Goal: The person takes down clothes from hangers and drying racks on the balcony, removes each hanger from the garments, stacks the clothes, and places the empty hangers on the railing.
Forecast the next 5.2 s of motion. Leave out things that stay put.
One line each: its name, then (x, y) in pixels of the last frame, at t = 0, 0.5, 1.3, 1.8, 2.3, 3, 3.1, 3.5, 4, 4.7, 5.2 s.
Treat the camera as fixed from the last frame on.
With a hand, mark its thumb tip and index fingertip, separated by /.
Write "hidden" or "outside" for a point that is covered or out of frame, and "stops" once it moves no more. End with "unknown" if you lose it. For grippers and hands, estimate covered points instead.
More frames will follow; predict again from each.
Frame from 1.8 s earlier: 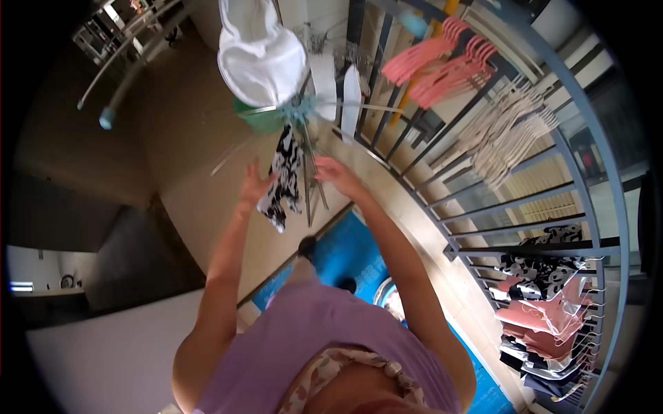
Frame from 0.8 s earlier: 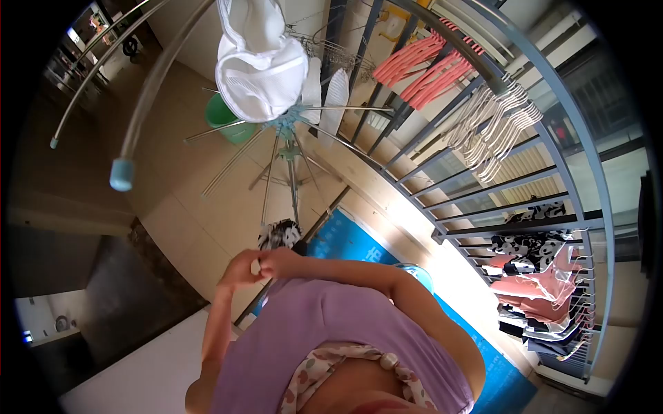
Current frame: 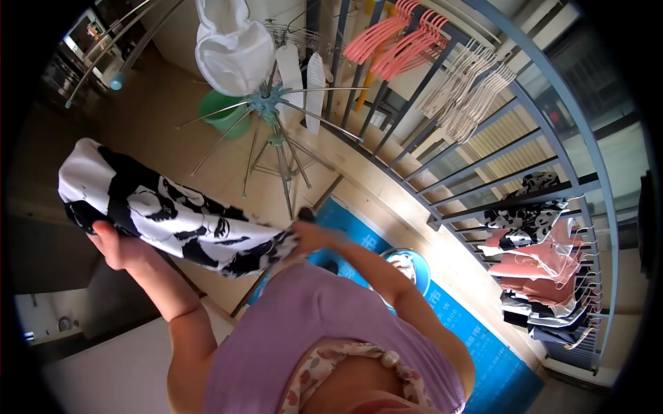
black-and-white panda print pants: (176, 217) (258, 154) (271, 152) stops
black-and-white panda print shirt: (526, 215) (526, 215) (529, 214) (555, 273) (520, 240) (453, 176) (432, 184) (413, 188) (401, 195) (388, 185) (396, 185)
white hanger: hidden hidden (572, 201) (593, 257) (574, 211) (474, 151) (463, 164) (437, 160) (409, 169) (401, 154) (419, 156)
left hand: (94, 228)/(90, 184) (196, 166)/(182, 160) (333, 198)/(334, 190) (454, 199)/(462, 189) (542, 217)/(536, 209) (454, 187)/(450, 177) (443, 191)/(440, 181) (413, 178)/(402, 175) (396, 194)/(395, 188) (382, 183)/(381, 178) (388, 184)/(392, 178)
right hand: (287, 262)/(282, 240) (317, 163)/(319, 139) (554, 221)/(553, 229) (584, 299)/(580, 306) (580, 263)/(590, 267) (447, 198)/(450, 193) (438, 195)/(439, 189) (405, 215)/(405, 211) (408, 201)/(408, 193) (399, 184)/(400, 179) (407, 194)/(410, 185)

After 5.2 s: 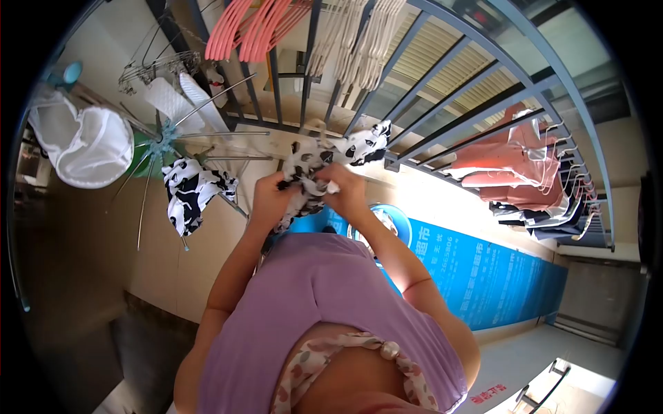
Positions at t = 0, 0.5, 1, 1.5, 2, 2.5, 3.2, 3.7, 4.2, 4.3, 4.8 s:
black-and-white panda print shirt: (316, 171) (311, 160) (259, 207) (205, 217) (204, 242) (188, 231) (211, 188) (181, 242) (184, 194) (184, 188) (180, 182)
white hanger: (319, 137) (330, 129) (269, 173) (418, 38) (304, 10) (322, 16) hidden hidden hidden hidden hidden
left hand: (297, 185)/(300, 176) (282, 167)/(278, 157) (225, 190)/(216, 184) (179, 225)/(177, 214) (178, 246)/(175, 230) (176, 241)/(176, 227) (178, 192)/(174, 157) (117, 231)/(120, 216) (148, 237)/(146, 234) (151, 238)/(142, 239) (239, 107)/(236, 101)
right hand: (323, 187)/(320, 177) (360, 152)/(387, 117) (373, 199)/(364, 212) (477, 127)/(467, 160) (314, 31)/(320, 46) (312, 34)/(313, 37) (251, 142)/(246, 144) (228, 260)/(209, 237) (201, 196)/(185, 176) (201, 193)/(191, 173) (372, 16)/(367, 24)

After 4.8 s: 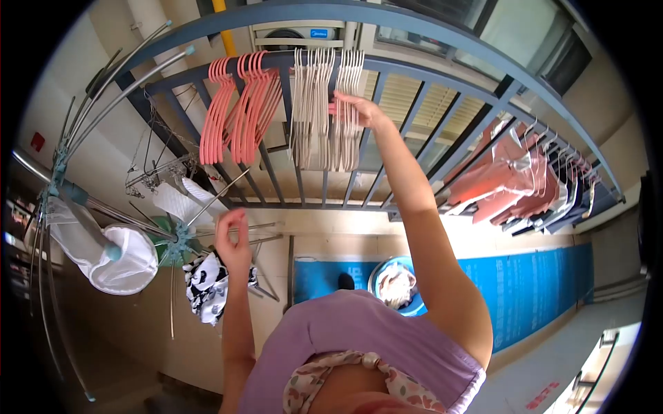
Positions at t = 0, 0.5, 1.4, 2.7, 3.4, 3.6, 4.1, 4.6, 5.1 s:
bunch of white hangers: (315, 112) (315, 112) (318, 117) (343, 149) (356, 165) (372, 168) (379, 141) (354, 109) (351, 112)
bunch of white hangers: (348, 112) (378, 109) (375, 118) stops
left hand: (244, 219)/(241, 215) (294, 113)/(280, 104) (313, 97)/(317, 106) (335, 86)/(326, 90) (344, 101)/(338, 98) (362, 108)/(358, 103) (351, 150)/(354, 145) (354, 114)/(361, 120) (341, 114)/(326, 112)
right hand: (337, 96)/(335, 102) (369, 97)/(364, 101) (309, 92)/(310, 99) (332, 108)/(324, 117) (349, 126)/(338, 137) (361, 142)/(354, 140) (364, 104)/(358, 108) (341, 81)/(334, 87) (363, 103)/(370, 110)

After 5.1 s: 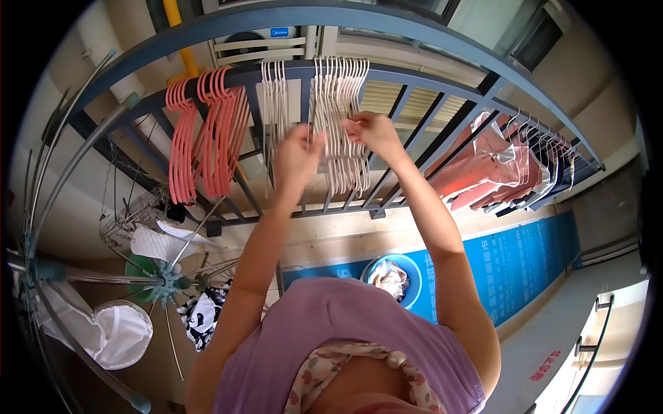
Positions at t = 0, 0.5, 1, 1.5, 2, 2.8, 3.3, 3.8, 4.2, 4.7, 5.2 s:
light pink garment with white collar: (477, 160) (477, 160) (477, 160) (489, 165) (527, 227) (392, 294) (380, 302) (344, 360) (275, 369) (272, 377) (295, 387)
white hanger: hidden hidden (518, 133) (517, 143) (547, 208) (392, 321) (325, 349) (345, 366) (410, 322) (299, 125) (287, 147)
left hand: (323, 137)/(305, 136) (303, 124)/(289, 108) (290, 153)/(269, 136) (330, 274)/(325, 265) (416, 259)/(415, 244) (405, 319)/(392, 317) (351, 349)/(334, 340) (340, 369)/(329, 368) (252, 399)/(254, 394) (269, 408)/(267, 405) (279, 411)/(274, 408)
right hand: (346, 122)/(353, 127) (422, 203)/(420, 198) (495, 207)/(506, 202) (516, 153)/(517, 158) (555, 229)/(558, 232) (430, 285)/(463, 263) (444, 290)/(439, 281) (423, 341)/(402, 338) (481, 307)/(483, 316) (323, 166)/(325, 158) (280, 188)/(303, 168)

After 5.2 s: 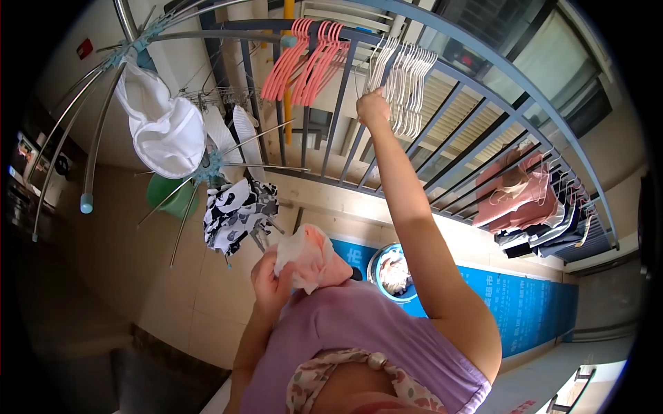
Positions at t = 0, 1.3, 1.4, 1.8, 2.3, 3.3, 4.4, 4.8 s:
light pink garment with white collar: (311, 259) (325, 220) (281, 231) (233, 264) (230, 212) (268, 199) stops
bunch of pink hangers: (284, 66) (284, 66) (284, 66) (284, 66) (284, 66) (286, 63) (280, 75) (319, 74)
bunch of pink hangers: (319, 67) (319, 67) (319, 67) (319, 67) (319, 67) (332, 71) (340, 72) (343, 79)
left hand: (289, 264)/(286, 258) (352, 167)/(346, 140) (300, 183)/(287, 158) (162, 268)/(153, 265) (194, 235)/(178, 230) (300, 51)/(294, 58) (288, 61)/(292, 67) (333, 63)/(337, 69)
right hand: (363, 98)/(380, 95) (377, 232)/(346, 215) (368, 252)/(340, 247) (306, 237)/(291, 220) (266, 202)/(258, 187) (329, 57)/(326, 58) (334, 60)/(330, 65) (334, 58)/(332, 61)

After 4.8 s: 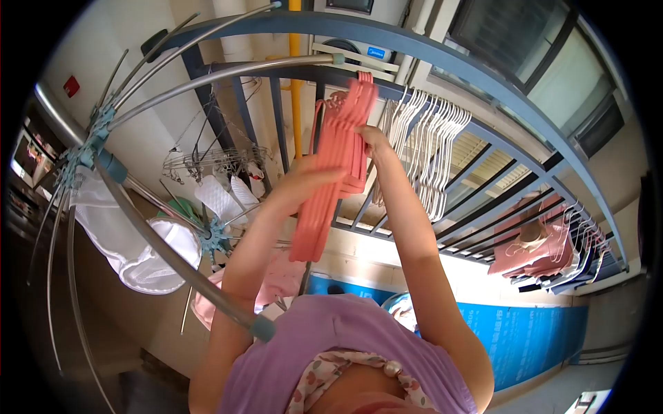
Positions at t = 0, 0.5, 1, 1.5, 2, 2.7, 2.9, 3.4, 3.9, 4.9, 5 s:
bunch of pink hangers: (326, 176) (316, 185) (333, 155) (330, 132) (327, 132) (332, 129) stops
bunch of pink hangers: (357, 150) (362, 161) (360, 137) (355, 137) (349, 135) stops
dusty rose shirt on a hanger: (547, 264) (547, 264) (547, 264) (547, 264) (547, 264) (547, 264) (547, 264) (547, 264) (547, 264) (551, 257) (560, 256)
left hand: (344, 170)/(350, 169) (335, 179)/(345, 176) (347, 140)/(350, 137) (343, 115)/(345, 116) (339, 123)/(340, 121) (317, 139)/(309, 129) (336, 185)/(331, 175) (421, 339)/(421, 333) (442, 355)/(444, 349) (449, 357)/(447, 355) (457, 349)/(454, 347)
right hand: (347, 124)/(345, 126) (350, 124)/(346, 125) (348, 123)/(346, 127) (347, 123)/(345, 126) (342, 125)/(346, 125) (369, 251)/(366, 234) (381, 318)/(391, 308) (441, 375)/(447, 362) (528, 324)/(526, 318) (572, 254)/(572, 253) (580, 256)/(579, 256)

